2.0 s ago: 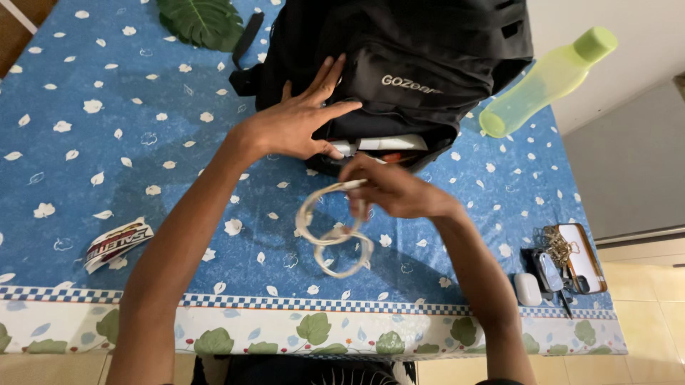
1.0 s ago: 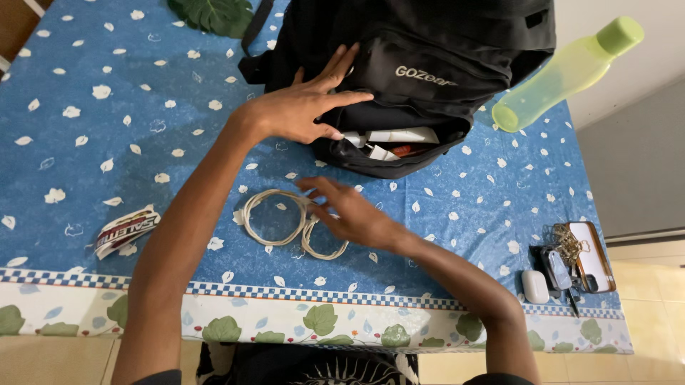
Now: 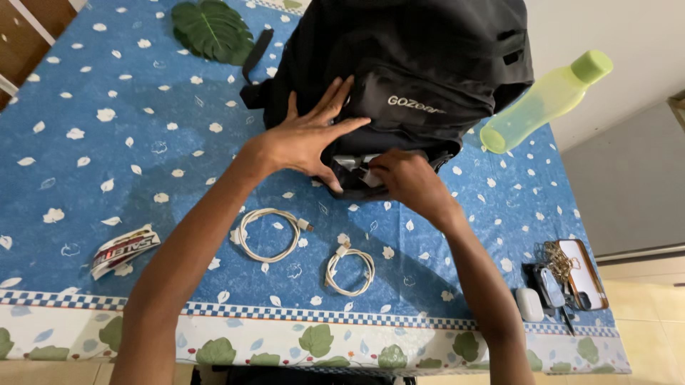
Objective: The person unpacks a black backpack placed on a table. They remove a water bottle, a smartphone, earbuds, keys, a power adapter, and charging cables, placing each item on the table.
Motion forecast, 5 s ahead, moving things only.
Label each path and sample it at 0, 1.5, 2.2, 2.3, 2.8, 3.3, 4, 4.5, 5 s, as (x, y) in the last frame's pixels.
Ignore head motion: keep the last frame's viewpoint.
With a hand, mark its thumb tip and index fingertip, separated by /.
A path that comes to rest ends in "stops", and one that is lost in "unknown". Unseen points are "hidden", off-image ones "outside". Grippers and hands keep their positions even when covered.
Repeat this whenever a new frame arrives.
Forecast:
small white power adapter: (372, 176) (393, 256) (391, 253) (391, 253) (391, 253) (391, 253) (391, 253) (391, 253) (383, 249)
large white power adapter: (347, 163) (347, 163) (347, 163) (349, 163) (358, 165) (399, 161) (320, 213) (327, 219) (327, 219)
left hand: (330, 200)/(369, 120) (344, 173)/(364, 130) (336, 185)/(368, 129) (337, 185)/(367, 129) (344, 185)/(366, 120) (330, 132)/(351, 113) (340, 136)/(348, 117) (348, 138)/(346, 135) (365, 227)/(364, 218)
right hand: (374, 171)/(370, 160) (383, 246)/(381, 238) (362, 172)/(359, 158) (361, 174)/(355, 160) (370, 174)/(370, 158) (418, 170)/(417, 144) (331, 216)/(340, 206) (356, 230)/(366, 217) (380, 266)/(374, 230)

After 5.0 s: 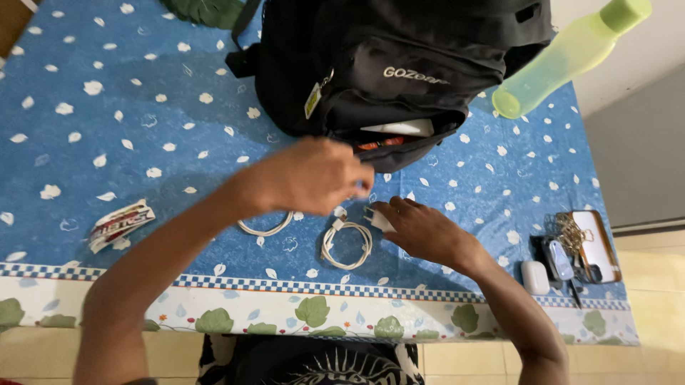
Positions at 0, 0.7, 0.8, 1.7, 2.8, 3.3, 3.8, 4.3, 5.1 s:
larger coiled white cable: (265, 221) (265, 221) (265, 221) (265, 221) (265, 221) (265, 221) (265, 221) (265, 221) (278, 208)
smaller coiled white cable: (347, 244) (350, 245) (350, 245) (349, 263) (329, 265) (329, 285) (331, 271) (675, 103) (586, 140)
small white power adapter: (382, 220) (394, 210) (388, 216) (385, 226) (373, 248) (362, 257) (363, 250) (641, 152) (580, 159)
left hand: (360, 197)/(359, 188) (340, 246)/(333, 216) (340, 243)/(338, 222) (347, 257)/(353, 244) (340, 263)/(339, 272) (336, 274)/(334, 279) (341, 261)/(339, 271) (301, 198)/(302, 198) (265, 197)/(266, 172)
right hand: (380, 237)/(373, 200) (398, 225)/(402, 196) (395, 230)/(395, 200) (394, 237)/(387, 214) (382, 259)/(368, 237) (384, 259)/(360, 255) (374, 267)/(362, 247) (618, 169)/(639, 150) (570, 164)/(595, 155)

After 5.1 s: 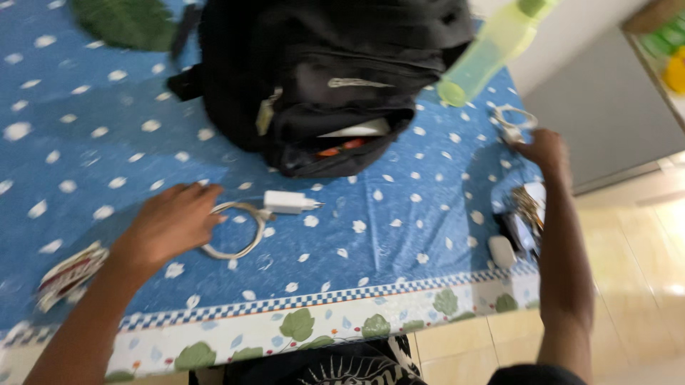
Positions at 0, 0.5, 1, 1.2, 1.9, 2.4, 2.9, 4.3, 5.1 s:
larger coiled white cable: (233, 230) (219, 251) (237, 246) (233, 235) (249, 251) (290, 253) (286, 262) (436, 145) (504, 111)
large white power adapter: (287, 202) (287, 202) (274, 203) (299, 203) (347, 226) (337, 243) (336, 247) (497, 162) (509, 133)
left hand: (218, 221)/(214, 195) (199, 238)/(203, 228) (223, 243)/(227, 228) (206, 239)/(243, 199) (266, 227)/(267, 224) (293, 256)/(290, 249) (294, 260)/(293, 252) (301, 237)/(303, 212) (271, 235)/(275, 208)
right hand: (505, 142)/(525, 130) (407, 190)/(401, 180) (283, 222)/(275, 186) (307, 218)/(306, 195) (351, 244)/(342, 220) (347, 254)/(336, 231) (343, 261)/(335, 235) (485, 181)/(500, 150) (499, 145)/(514, 125)

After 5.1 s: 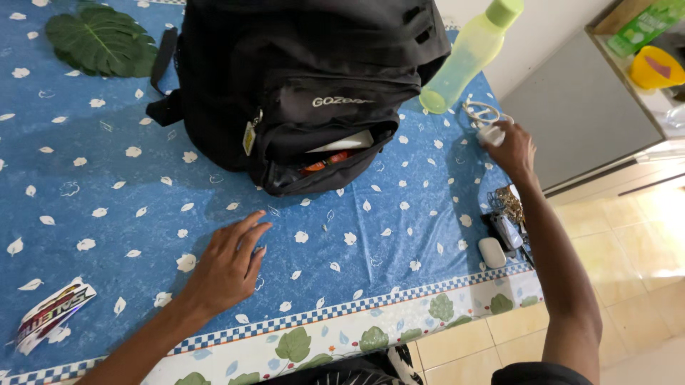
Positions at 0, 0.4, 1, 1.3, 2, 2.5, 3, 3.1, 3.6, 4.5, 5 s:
larger coiled white cable: (484, 113) (483, 119) (476, 124) stops
large white power adapter: (491, 134) (486, 141) (485, 150) stops
white tube: (345, 141) (345, 141) (332, 151) (330, 154) (428, 140) (456, 105) (450, 105) (449, 108) (443, 110) stops
orange bottle: (327, 161) (327, 161) (327, 161) (327, 161) (327, 161) (327, 161) (327, 161) (327, 161) (314, 175) (361, 139) (509, 32)
left hand: (263, 253)/(264, 226) (261, 250)/(264, 225) (281, 224)/(297, 205) (279, 228)/(300, 208) (283, 214)/(295, 193) (289, 209)/(295, 185) (290, 211)/(295, 188) (288, 211)/(294, 192) (280, 219)/(298, 218) (293, 216)/(288, 193) (300, 213)/(286, 182)
right hand: (482, 146)/(495, 127) (476, 155)/(498, 128) (347, 159)/(351, 157) (340, 167)/(332, 144) (451, 145)/(443, 125) (466, 102)/(465, 83) (472, 106)/(471, 81) (472, 101)/(475, 88) (334, 180)/(315, 169) (363, 170)/(344, 131) (511, 48)/(518, 18)

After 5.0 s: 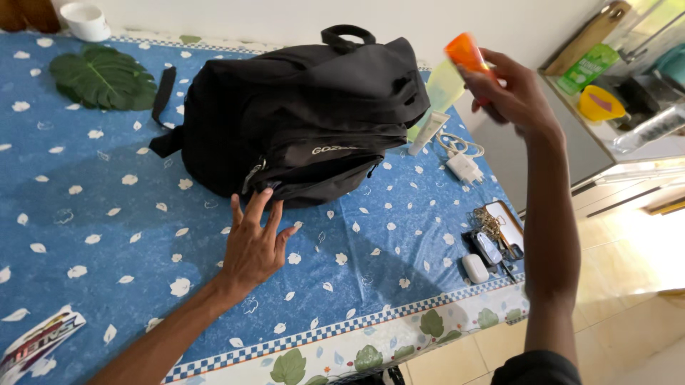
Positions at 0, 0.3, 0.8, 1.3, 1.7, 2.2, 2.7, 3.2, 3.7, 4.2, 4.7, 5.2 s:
black backpack: (303, 120) (303, 120) (303, 120) (303, 120) (303, 120) (301, 134) (303, 135) (303, 133) (304, 138) (306, 137) (295, 115) (299, 116)
orange bottle: (472, 66) (428, 87) hidden hidden hidden hidden hidden hidden hidden hidden (399, 125) (399, 125)
dark red bottle: hidden hidden hidden hidden hidden hidden hidden hidden hidden (413, 169) (422, 141) (401, 147)
left hand: (295, 229)/(280, 200) (294, 229)/(277, 202) (293, 230)/(276, 201) (292, 230)/(275, 202) (290, 233)/(276, 205) (275, 244)/(293, 231) (278, 243)/(289, 239) (278, 239)/(290, 234) (291, 242)/(285, 229) (290, 218)/(272, 192) (279, 171)/(256, 154) (280, 171)/(255, 155)
right hand: (475, 79)/(479, 55) (437, 92)/(425, 79) (397, 106)/(400, 95) (408, 103)/(404, 83) (397, 171)/(378, 161) (319, 197)/(305, 181) (326, 185)/(303, 171) (329, 175)/(307, 163) (320, 203)/(299, 178) (429, 188)/(414, 164) (429, 140)/(420, 119) (409, 140)/(405, 138)

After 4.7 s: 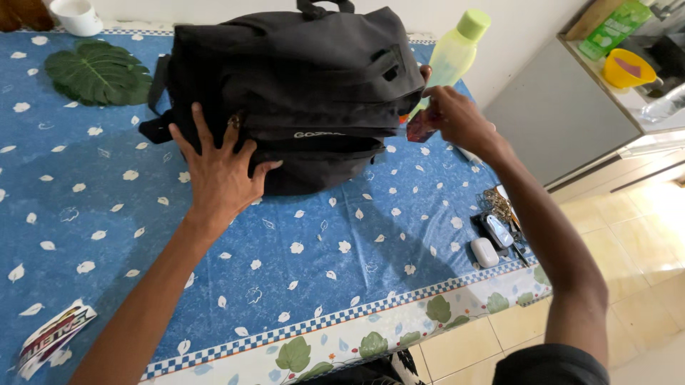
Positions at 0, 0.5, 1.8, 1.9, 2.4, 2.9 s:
black backpack: (291, 102) (295, 102) (283, 95) (283, 99) (281, 114) (293, 121)
dark red bottle: (422, 126) (401, 132) (332, 173) (332, 173) (332, 173) hidden
left hand: (274, 163)/(251, 146) (276, 163)/(250, 147) (207, 148)/(200, 137) (211, 158)/(210, 140) (235, 263)/(220, 265) (244, 250)/(238, 255)
right hand: (433, 121)/(423, 99) (412, 122)/(408, 120) (341, 51)/(384, 20) (333, 62)/(379, 30) (326, 92)/(352, 62) (300, 222)/(294, 208)

